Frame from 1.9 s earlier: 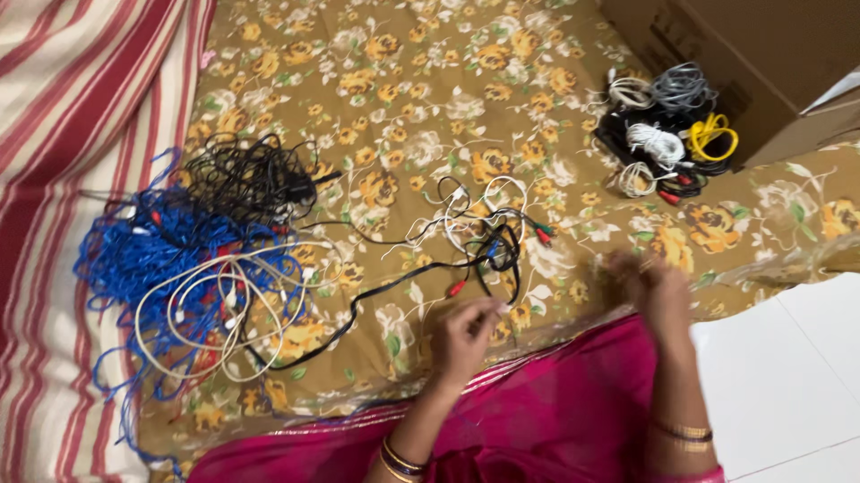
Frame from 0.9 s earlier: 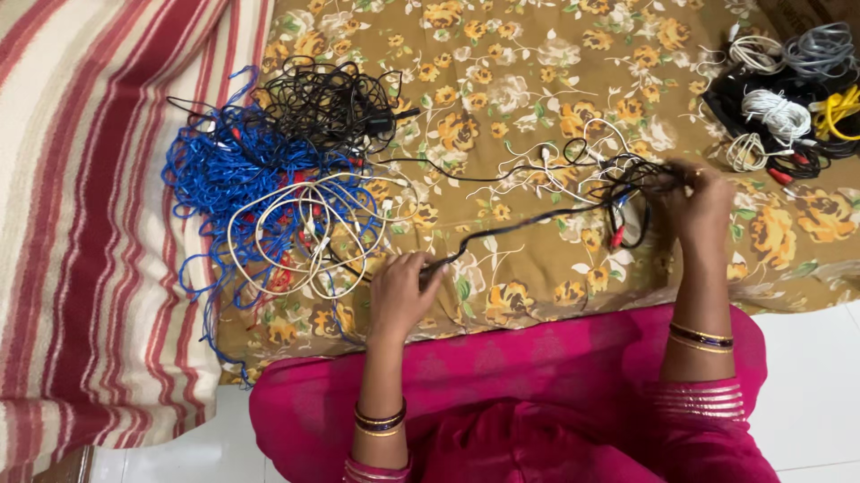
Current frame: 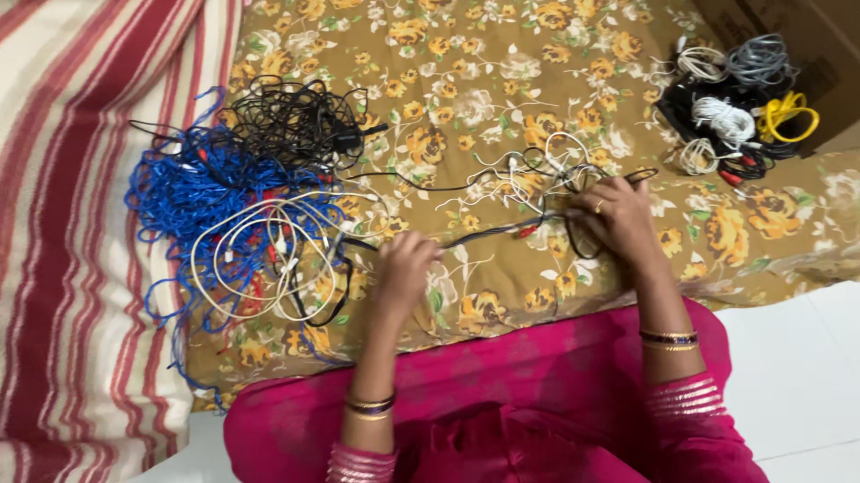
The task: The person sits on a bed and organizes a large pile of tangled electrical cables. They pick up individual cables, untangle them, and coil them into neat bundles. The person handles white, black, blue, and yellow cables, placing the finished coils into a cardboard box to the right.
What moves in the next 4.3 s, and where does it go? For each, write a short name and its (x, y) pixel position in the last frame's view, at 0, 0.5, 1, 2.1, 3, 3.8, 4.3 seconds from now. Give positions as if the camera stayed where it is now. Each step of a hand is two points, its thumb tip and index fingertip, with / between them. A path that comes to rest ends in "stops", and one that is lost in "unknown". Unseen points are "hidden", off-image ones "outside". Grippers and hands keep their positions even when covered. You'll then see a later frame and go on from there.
black cable with red, green and blue plugs: (504, 229) (508, 203) (500, 155) (399, 174) (489, 196) (421, 193) (423, 211)
thin black cable with red plug: (504, 169) (495, 177) (495, 177) (578, 153) (546, 195) stops
left hand: (437, 252)/(441, 252) (270, 271)/(273, 264) (481, 228)/(520, 204) (365, 174)/(375, 178) (476, 217)/(480, 210) (393, 211)/(415, 209) (358, 242)/(373, 219)
right hand: (571, 217)/(574, 204) (703, 149)/(695, 138) (624, 191)/(619, 162) (633, 182)/(635, 153) (479, 251)/(472, 206) (567, 211)/(563, 144) (497, 262)/(480, 236)

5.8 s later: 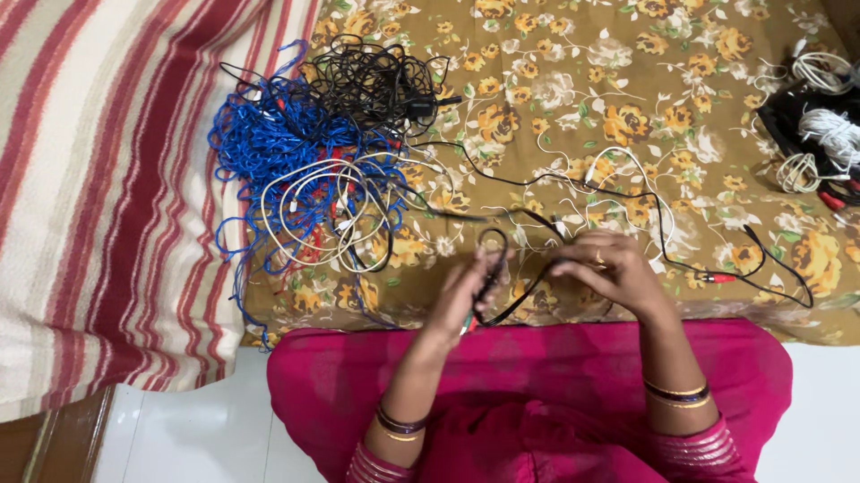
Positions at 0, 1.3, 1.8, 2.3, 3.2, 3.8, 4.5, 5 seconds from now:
black cable with red, green and blue plugs: (494, 279) (533, 297) (513, 287) (498, 286) (493, 268) (489, 265) (483, 263) (538, 289)
left hand: (477, 253)/(508, 255) (533, 296)/(556, 303) (488, 277)/(523, 273) (497, 274)/(513, 291) (469, 263)/(502, 246) (500, 284)/(498, 238) (488, 289)/(505, 238) (542, 298)/(550, 285)
right hand: (562, 267)/(557, 254) (528, 286)/(511, 300) (534, 300)/(532, 246) (538, 273)/(536, 255) (544, 300)/(540, 279) (539, 324)/(534, 303) (560, 323)/(551, 293) (557, 261)/(567, 238)

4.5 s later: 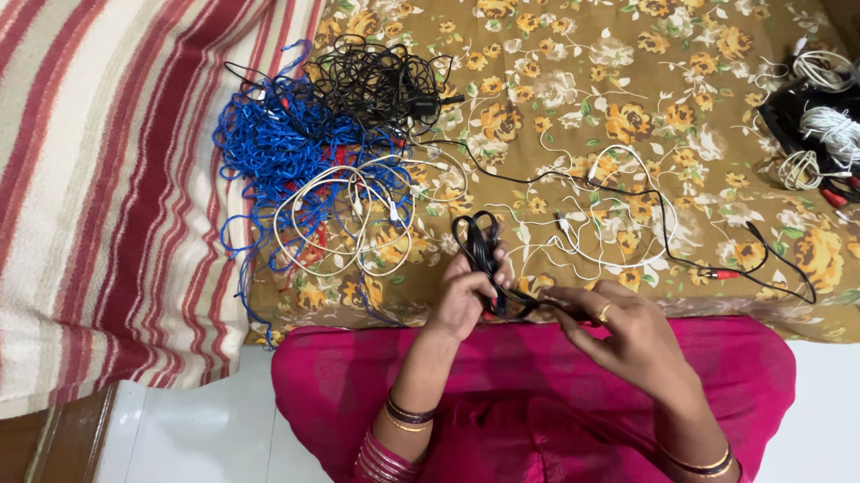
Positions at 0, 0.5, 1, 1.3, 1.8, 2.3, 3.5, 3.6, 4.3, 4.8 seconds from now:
black cable with red, green and blue plugs: (484, 262) (539, 287) (506, 277) (522, 279) (517, 282) (524, 287) (520, 289) (522, 304) (551, 349) (537, 358)
left hand: (489, 287)/(506, 236) (543, 295)/(551, 282) (497, 260)/(515, 254) (511, 278)/(524, 257) (502, 262)/(522, 261) (524, 266)/(541, 267) (530, 273)/(535, 281) (537, 294)/(542, 284) (528, 350)/(533, 329) (511, 352)/(514, 339)
right hand: (562, 320)/(553, 291) (558, 258)/(568, 235) (574, 294)/(573, 264) (585, 273)/(597, 245) (551, 307)/(551, 288) (545, 319)/(528, 302) (556, 325)/(549, 302) (570, 311)/(554, 280) (561, 364)/(568, 346) (530, 378)/(550, 380)

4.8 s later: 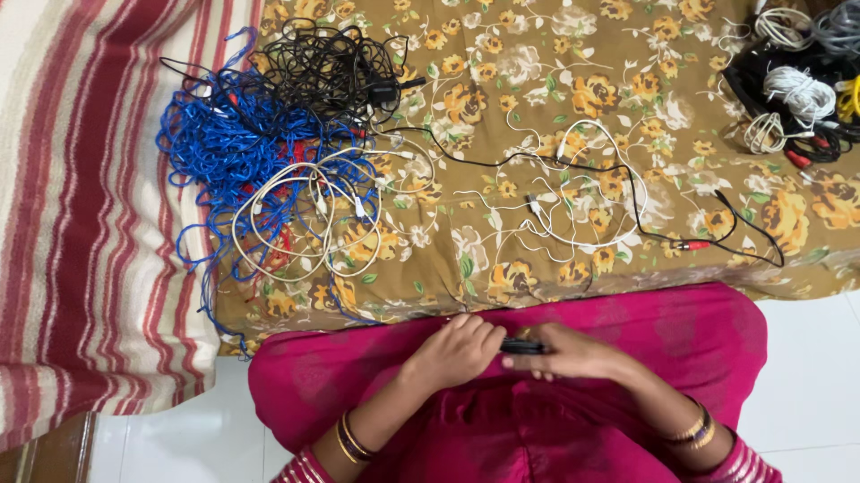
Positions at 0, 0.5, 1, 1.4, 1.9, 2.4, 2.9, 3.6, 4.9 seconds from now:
black cable with red, green and blue plugs: (519, 346) (465, 287) (521, 275) (506, 286) (486, 285) (501, 293) (507, 280) (515, 281) (499, 288)
left hand: (492, 342)/(495, 330) (459, 307)/(454, 293) (493, 295)/(497, 272) (487, 302)/(490, 276) (485, 306)/(487, 290) (484, 306)/(487, 282) (494, 298)/(486, 263) (495, 295)/(496, 270) (495, 294)/(507, 285)
right hand: (513, 367)/(533, 367) (583, 236)/(594, 233) (514, 299)/(506, 278) (530, 304)/(526, 287) (476, 283)/(474, 268) (519, 244)/(515, 246) (517, 294)/(516, 263) (512, 295)/(514, 282) (527, 305)/(528, 298)

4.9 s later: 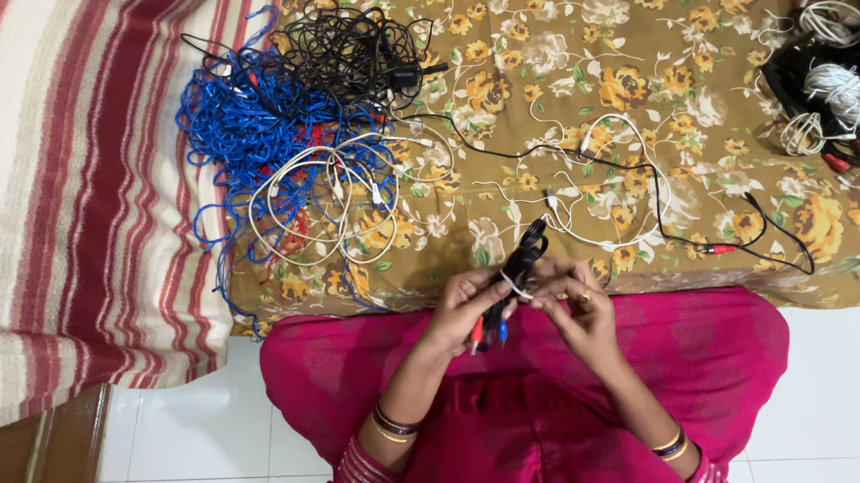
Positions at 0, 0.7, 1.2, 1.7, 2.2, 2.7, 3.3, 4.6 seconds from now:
black cable with red, green and blue plugs: (511, 282) (510, 285) (507, 281) (510, 281) (535, 298) (542, 300) (537, 313) (539, 315)
white twist tie: (515, 286) (529, 284) (522, 283) (518, 291) (525, 303) (555, 337) (538, 315) (547, 318)
left hand: (506, 288)/(519, 280) (510, 282)/(529, 271) (511, 276)/(516, 279) (514, 280)/(520, 287) (517, 298)/(525, 286) (521, 313)/(558, 392) (547, 318)/(546, 318) (527, 331)/(529, 306)
right hand: (539, 301)/(539, 294) (547, 291)/(548, 267) (539, 299)/(531, 277) (532, 306)/(527, 285) (552, 313)/(542, 294) (548, 320)/(539, 329) (557, 318)/(561, 311) (555, 327)/(560, 310)

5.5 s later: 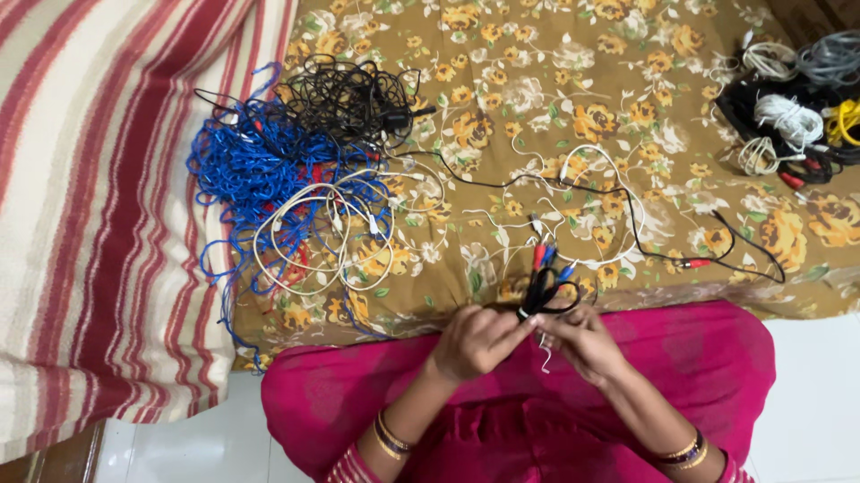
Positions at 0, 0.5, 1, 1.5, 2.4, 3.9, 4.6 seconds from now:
black cable with red, green and blue plugs: (537, 298) (515, 335) (541, 339) (535, 320) (551, 335) (608, 278) (848, 49)
white twist tie: (535, 329) (530, 341) (549, 335) (559, 357) (553, 335) (613, 286) hidden
left hand: (514, 333)/(528, 320) (485, 336)/(529, 351) (530, 362)/(546, 328) (537, 344)/(547, 335) (516, 320)/(563, 362) (596, 272)/(591, 258) (587, 239)/(595, 231)
right hand: (543, 319)/(540, 316) (557, 368)/(547, 338) (572, 338)/(564, 323) (556, 331)/(559, 318) (586, 355)/(568, 326) (623, 295)/(622, 280) (829, 67)/(843, 63)

